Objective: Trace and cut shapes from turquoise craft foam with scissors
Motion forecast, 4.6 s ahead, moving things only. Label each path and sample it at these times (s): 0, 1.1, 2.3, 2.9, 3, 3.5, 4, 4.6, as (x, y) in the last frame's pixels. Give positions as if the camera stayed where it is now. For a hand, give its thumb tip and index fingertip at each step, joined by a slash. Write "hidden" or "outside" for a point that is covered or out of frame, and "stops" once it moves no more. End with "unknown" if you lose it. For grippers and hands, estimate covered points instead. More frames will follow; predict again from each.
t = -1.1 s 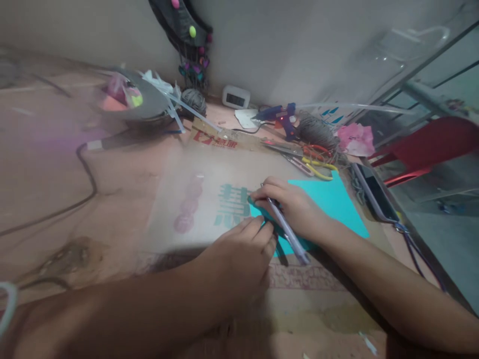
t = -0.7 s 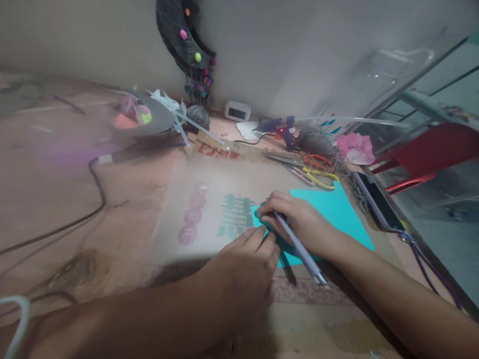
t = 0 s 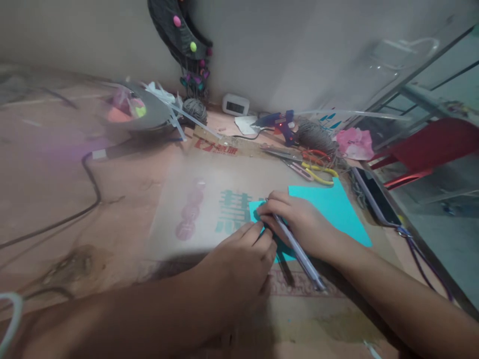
purple mechanical pencil: (298, 250) (346, 191) (302, 198) (300, 197) (301, 197) (302, 198) (282, 202) (284, 235)
small gray eraser: (257, 213) (258, 186) (260, 184) (260, 184) (260, 184) (260, 184) (259, 185) (252, 206)
right hand: (263, 213)/(259, 216) (295, 173)/(266, 182) (265, 193)/(277, 202) (263, 197)/(276, 204) (264, 197)/(277, 204) (265, 193)/(279, 201) (260, 185)/(260, 183) (260, 210)/(254, 216)

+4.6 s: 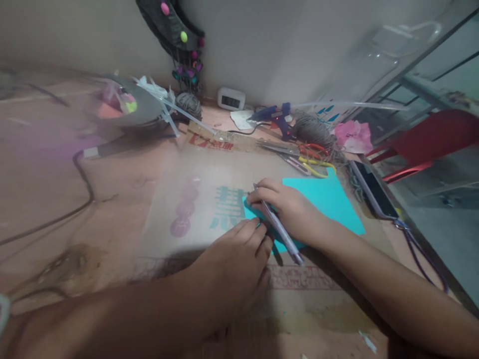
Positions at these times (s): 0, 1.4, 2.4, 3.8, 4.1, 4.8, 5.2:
purple mechanical pencil: (281, 230) (271, 215) (279, 233) (303, 197) (292, 194) (302, 204) (301, 203)
small gray eraser: (249, 201) (246, 191) (249, 203) (254, 153) stops
left hand: (275, 267)/(272, 238) (273, 268)/(271, 236) (273, 270)/(268, 243) (266, 228)/(262, 232) (266, 226)/(257, 241) (274, 246)/(269, 250) (273, 244)/(267, 251)
right hand: (256, 205)/(251, 212) (255, 196)/(251, 202) (251, 206)/(249, 212) (264, 198)/(271, 217) (325, 142)/(294, 187) (330, 146)/(327, 190) (330, 147)/(329, 191)

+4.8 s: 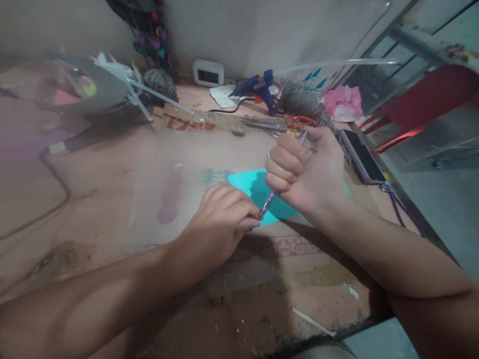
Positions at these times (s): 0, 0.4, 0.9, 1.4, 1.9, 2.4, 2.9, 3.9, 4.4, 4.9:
purple mechanical pencil: (283, 175) (282, 174) (282, 175) (282, 175) (280, 176) (301, 150) (281, 163) (276, 166) (280, 162) (282, 161)
left hand: (261, 220)/(256, 224) (259, 218)/(255, 225) (259, 219)/(254, 226) (259, 218)/(255, 225) (259, 219)/(256, 224) (262, 238)/(265, 221) (268, 249)/(266, 216) (263, 244)/(266, 216) stops
right hand: (306, 107)/(307, 158) (306, 108)/(309, 158) (306, 106)/(310, 159) (306, 106)/(309, 158) (299, 115)/(308, 160) (282, 125)/(252, 169) (240, 168)/(255, 172) (239, 170)/(252, 173) (246, 170)/(257, 173) (243, 164)/(257, 169)

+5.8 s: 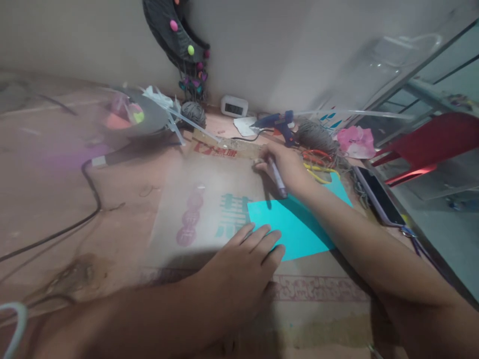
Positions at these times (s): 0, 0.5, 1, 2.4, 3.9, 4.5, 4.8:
purple mechanical pencil: (276, 176) (283, 240) (283, 236) (291, 247) (312, 187) (301, 192) (284, 197)
small gray eraser: (257, 162) (251, 209) (248, 205) (258, 211) (272, 174) (268, 179) (267, 178)
left hand: (278, 282)/(285, 252) (279, 285)/(282, 259) (282, 286)/(281, 262) (281, 289)/(280, 262) (271, 303)/(279, 254) (296, 307)/(294, 290) (268, 267)/(270, 248)
right hand: (255, 166)/(257, 163) (256, 209)/(250, 212) (256, 210)/(251, 214) (260, 212)/(257, 218) (273, 175)/(272, 175) (271, 179)/(268, 178) (268, 182)/(267, 176)

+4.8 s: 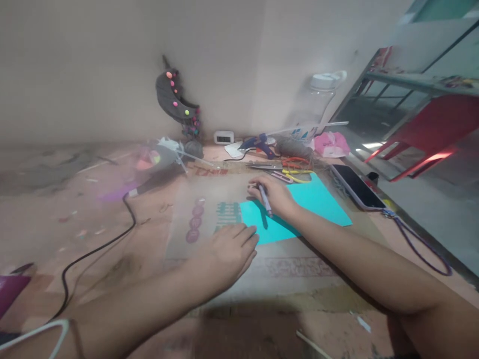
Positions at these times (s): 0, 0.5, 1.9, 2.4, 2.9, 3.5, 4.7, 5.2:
left hand: (254, 251)/(258, 239) (261, 273)/(261, 246) (255, 257)/(258, 242) stops
right hand: (249, 187)/(250, 184) (239, 203)/(252, 202) (241, 204)/(252, 207) (244, 204)/(255, 207) stops

